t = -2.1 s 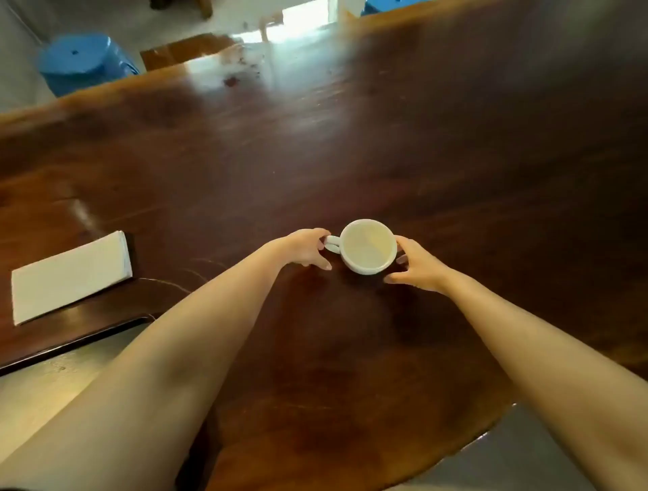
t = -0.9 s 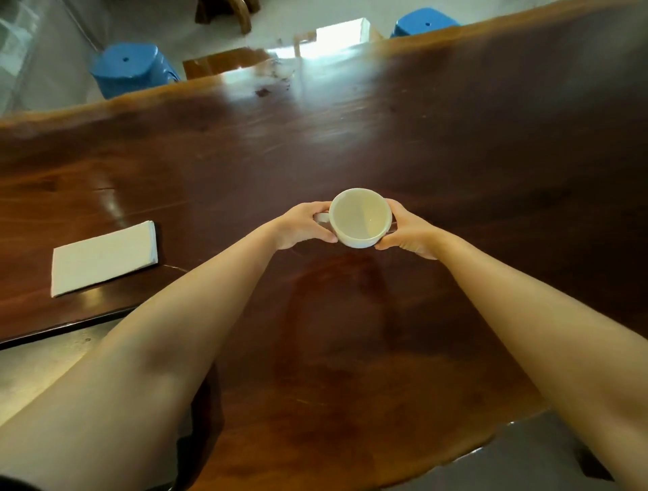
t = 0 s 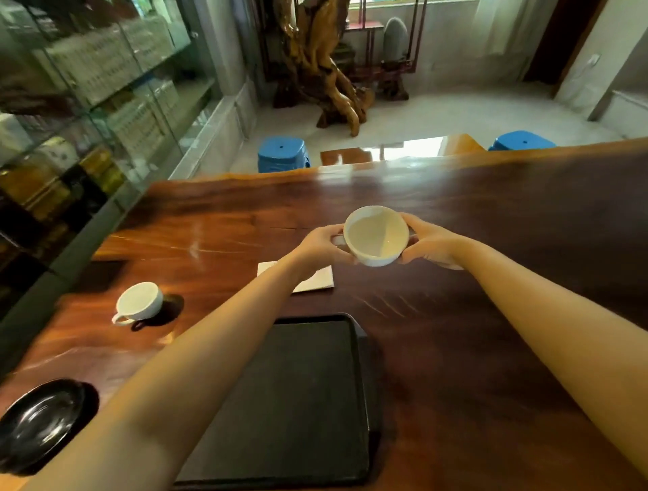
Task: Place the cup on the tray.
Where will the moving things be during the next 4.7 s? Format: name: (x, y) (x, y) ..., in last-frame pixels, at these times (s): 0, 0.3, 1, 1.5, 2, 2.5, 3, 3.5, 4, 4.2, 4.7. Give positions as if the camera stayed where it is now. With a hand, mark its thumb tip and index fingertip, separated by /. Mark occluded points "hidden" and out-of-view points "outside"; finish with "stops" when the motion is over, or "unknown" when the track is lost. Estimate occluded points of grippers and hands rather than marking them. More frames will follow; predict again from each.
larger white cup: (376, 236) (288, 253) (209, 340) stops
smaller white cup: (139, 302) (139, 302) (139, 302) (139, 302) (139, 302) (139, 302) (138, 301) (140, 298) (188, 269) (225, 268) (301, 320)
left hand: (357, 267)/(363, 238) (275, 282)/(272, 253) (200, 370)/(194, 341) (202, 368)/(202, 339) (166, 353)/(175, 329) (100, 339)/(106, 327) (117, 328)/(121, 308) (132, 316)/(139, 297) (183, 289)/(188, 267) (219, 291)/(224, 267) (292, 342)/(298, 315)
right hand: (396, 264)/(381, 219) (314, 273)/(294, 236) (237, 349)/(221, 322) (239, 352)/(227, 324) (240, 311)/(225, 307) (172, 306)/(174, 291) (152, 319)/(156, 300) (149, 315)/(150, 293) (193, 293)/(188, 268) (232, 290)/(221, 261) (310, 347)/(303, 313)

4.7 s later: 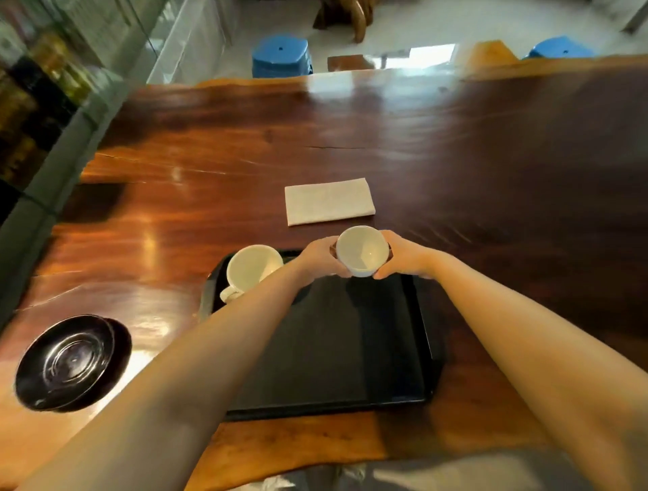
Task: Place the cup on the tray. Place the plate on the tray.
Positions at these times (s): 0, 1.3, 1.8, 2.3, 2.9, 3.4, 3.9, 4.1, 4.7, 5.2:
smaller white cup: (361, 251) (374, 268) stops
black saucer plate: (67, 362) (67, 362) (67, 362) (67, 362) (80, 358) (90, 358) (128, 305) (169, 282) (347, 321) (373, 351)
left hand: (353, 275)/(354, 245) (314, 235)/(304, 227) (132, 256)/(121, 267) outside (31, 366)/(28, 374) (49, 374)/(47, 373) (68, 332)/(78, 323) (107, 302)/(117, 291) (302, 329)/(307, 319) (341, 361)/(340, 343)
right hand: (375, 280)/(361, 243) (382, 224)/(374, 197) (213, 235)/(224, 215) (52, 310)/(87, 292) (92, 329)/(98, 324) (113, 332)/(104, 331) (154, 285)/(148, 280) (200, 265)/(192, 256) (384, 318)/(379, 307) (419, 342)/(404, 330)

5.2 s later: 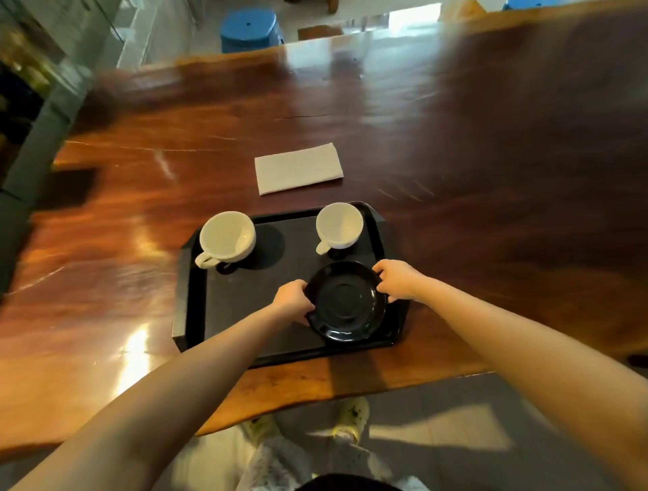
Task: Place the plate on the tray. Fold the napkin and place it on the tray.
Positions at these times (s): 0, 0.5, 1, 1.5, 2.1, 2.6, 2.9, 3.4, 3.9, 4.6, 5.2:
white napkin: (298, 168) (298, 168) (298, 168) (298, 168) (305, 176) (299, 187) (301, 189) (299, 184) (296, 173) (315, 175) (310, 176)
left hand: (314, 310)/(313, 295) (316, 312)/(311, 289) (303, 278)/(301, 283) (277, 178)/(280, 181) (260, 145)/(270, 141) (279, 171)/(273, 158) (281, 173)/(273, 157) (265, 164)/(262, 167) (271, 143)/(271, 141) (296, 133)/(298, 129) (330, 161)/(329, 153)
right hand: (384, 286)/(372, 278) (365, 285)/(377, 271) (373, 252)/(377, 259) (343, 165)/(345, 170) (311, 133)/(316, 143) (289, 168)/(288, 154) (310, 163)/(312, 143) (310, 162)/(314, 142) (296, 173)/(302, 145) (315, 176)/(323, 142) (339, 144)/(334, 139)

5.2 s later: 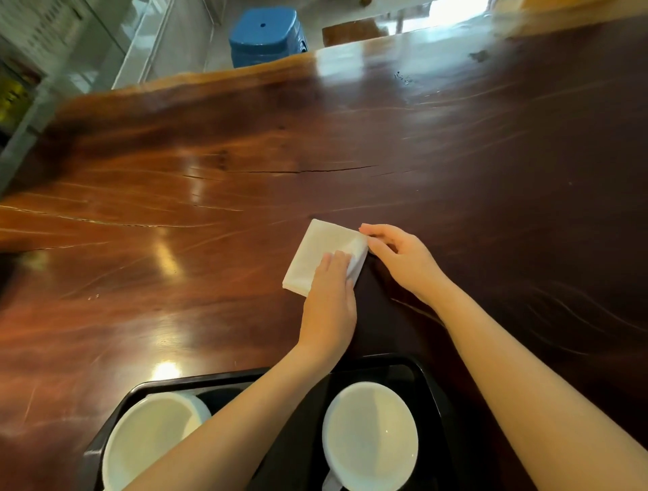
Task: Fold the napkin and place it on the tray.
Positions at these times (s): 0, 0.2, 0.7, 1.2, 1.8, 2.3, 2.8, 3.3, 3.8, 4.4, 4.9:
white napkin: (324, 255) (325, 258) (338, 262) (325, 263) (330, 264) (330, 271) (339, 275) (337, 287) (336, 268) (325, 271) (229, 364)
left hand: (353, 272)/(353, 253) (363, 296)/(352, 254) (341, 261)/(330, 227) (322, 261)/(321, 231) (323, 261)/(312, 225) (329, 226)/(332, 231) (321, 245)/(327, 242) (327, 253)/(336, 265) (306, 241)/(325, 241) (281, 228)/(286, 248) (181, 275)/(206, 285)
right hand: (369, 236)/(361, 221) (366, 240)/(359, 228) (373, 234)/(362, 222) (324, 264)/(339, 224) (325, 294)/(339, 229) (331, 281)/(346, 222) (350, 213)/(357, 233) (329, 220)/(348, 247) (361, 213)/(365, 241) (355, 209)/(352, 234) (288, 261)/(300, 288)

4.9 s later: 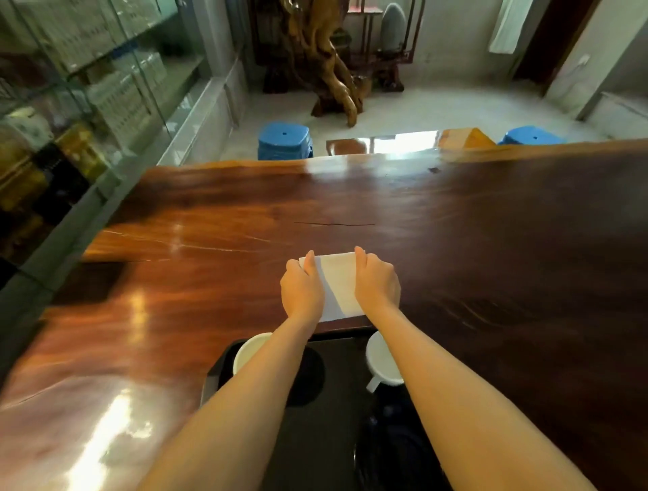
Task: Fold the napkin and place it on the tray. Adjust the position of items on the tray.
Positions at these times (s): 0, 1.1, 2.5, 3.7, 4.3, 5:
smaller white cup: (382, 360) (382, 360) (382, 360) (383, 362) (371, 359) (364, 363)
black saucer plate: (390, 450) (390, 450) (399, 471) (393, 467) stops
white napkin: (337, 286) (270, 487) (276, 478) stops
left hand: (308, 251)/(307, 264) outside/(226, 450) outside/(343, 461) (364, 381)/(364, 351) (350, 369)/(357, 338) (251, 380)/(237, 328)
right hand: (363, 243)/(359, 266) (310, 462)/(318, 434) (421, 441)/(424, 412) (398, 393)/(403, 354) (375, 390)/(388, 346) (365, 395)/(375, 346)

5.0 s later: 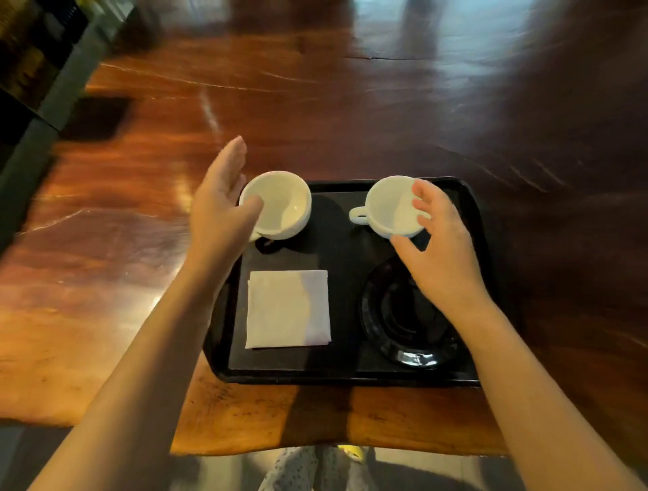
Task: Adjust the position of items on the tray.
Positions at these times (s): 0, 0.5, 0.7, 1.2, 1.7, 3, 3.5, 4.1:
left hand: (256, 205)/(237, 141) (256, 226)/(255, 188) (260, 221)/(265, 183) (239, 237)/(228, 190) (259, 318)/(230, 273) (271, 306)/(252, 267) (379, 347)/(363, 297) (348, 316)/(353, 283)
right hand: (392, 234)/(414, 178) (284, 238)/(303, 198) (291, 238)/(315, 203) (318, 265)/(336, 228) (314, 309)/(326, 273) (325, 306)/(351, 259) (439, 303)/(469, 274) (423, 301)/(435, 272)

